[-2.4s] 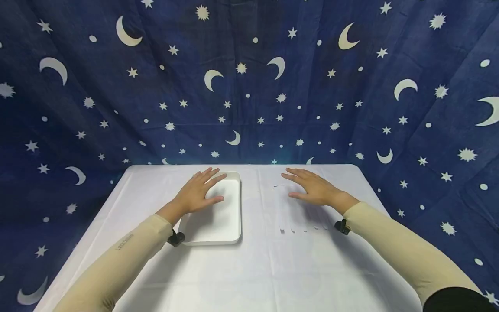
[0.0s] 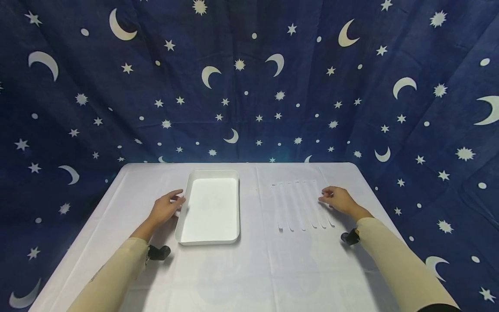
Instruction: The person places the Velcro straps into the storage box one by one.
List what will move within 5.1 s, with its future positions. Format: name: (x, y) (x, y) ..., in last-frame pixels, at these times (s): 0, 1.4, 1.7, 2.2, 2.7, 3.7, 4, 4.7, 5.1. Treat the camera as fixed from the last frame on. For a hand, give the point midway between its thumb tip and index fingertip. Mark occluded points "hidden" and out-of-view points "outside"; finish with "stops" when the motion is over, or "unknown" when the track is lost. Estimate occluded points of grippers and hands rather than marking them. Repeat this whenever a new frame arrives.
white Velcro strap: (321, 203) (321, 203) (321, 203) (321, 202) (320, 201) (317, 197) (317, 196) (317, 187) (316, 186)
right hand: (324, 196) (323, 199) (323, 199) (323, 198) (323, 198) (322, 197) (320, 196) (320, 190) (317, 186)

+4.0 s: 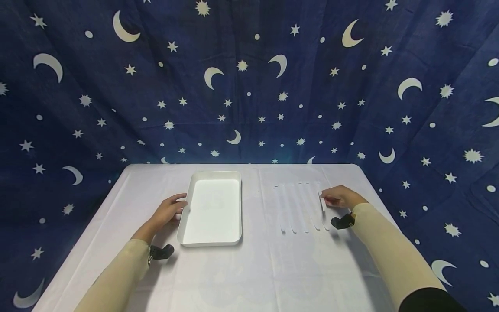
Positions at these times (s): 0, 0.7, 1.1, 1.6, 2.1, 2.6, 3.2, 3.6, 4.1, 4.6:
white Velcro strap: (320, 198) (320, 189) (320, 188) (309, 189) (298, 188) (286, 190) (267, 190) (256, 191) (239, 188) (225, 190)
right hand: (324, 198) (323, 192) (321, 188) (311, 187) (299, 186) (286, 186) (267, 186) (257, 188) (240, 186) (225, 189)

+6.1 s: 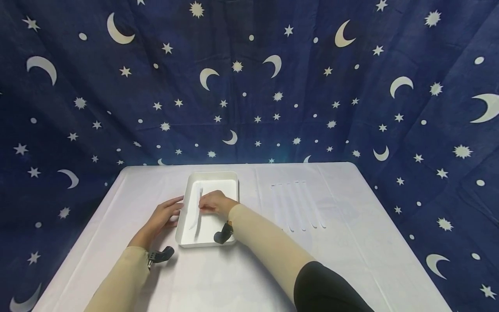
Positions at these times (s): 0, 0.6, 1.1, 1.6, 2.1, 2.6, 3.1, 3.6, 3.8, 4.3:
right hand: (199, 206) (199, 207) (199, 208) (199, 208) (222, 180) (280, 173) (316, 183) (321, 193) (318, 196) (315, 198)

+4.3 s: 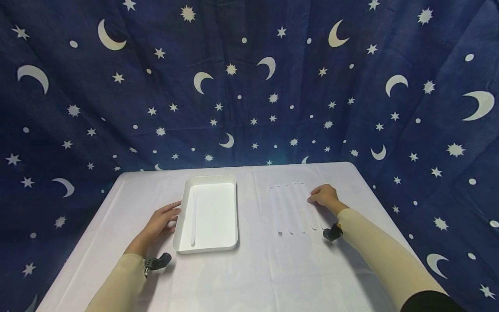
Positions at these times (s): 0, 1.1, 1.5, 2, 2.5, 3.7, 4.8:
white Velcro strap: (312, 204) (310, 203) (309, 201) (310, 203) (310, 203) (308, 201) (288, 201)
right hand: (313, 199) (312, 199) (311, 198) (312, 199) (313, 200) (311, 199) (290, 199)

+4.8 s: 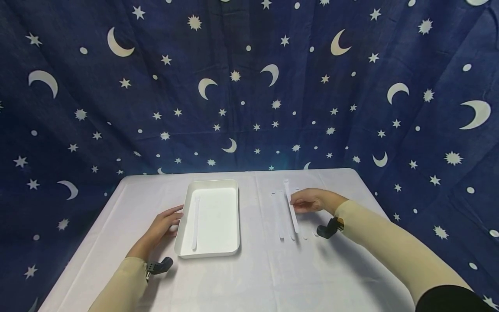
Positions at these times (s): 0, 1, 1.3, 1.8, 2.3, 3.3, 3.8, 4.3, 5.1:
white Velcro strap: (291, 205) (264, 206) (256, 205) (245, 206) (233, 205) (217, 208) (216, 212) (210, 216) (205, 221)
right hand: (292, 204) (264, 203) (256, 202) (244, 203) (232, 203) (218, 208) (217, 210) (212, 213) (209, 217)

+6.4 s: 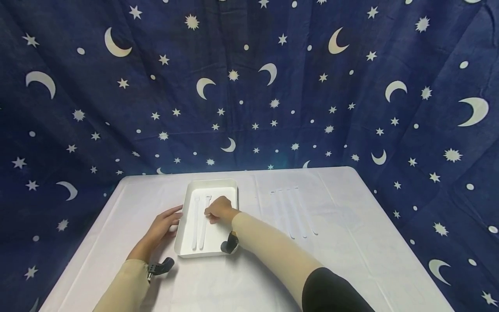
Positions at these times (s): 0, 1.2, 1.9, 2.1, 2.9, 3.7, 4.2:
right hand: (209, 215) (302, 197) (306, 205) stops

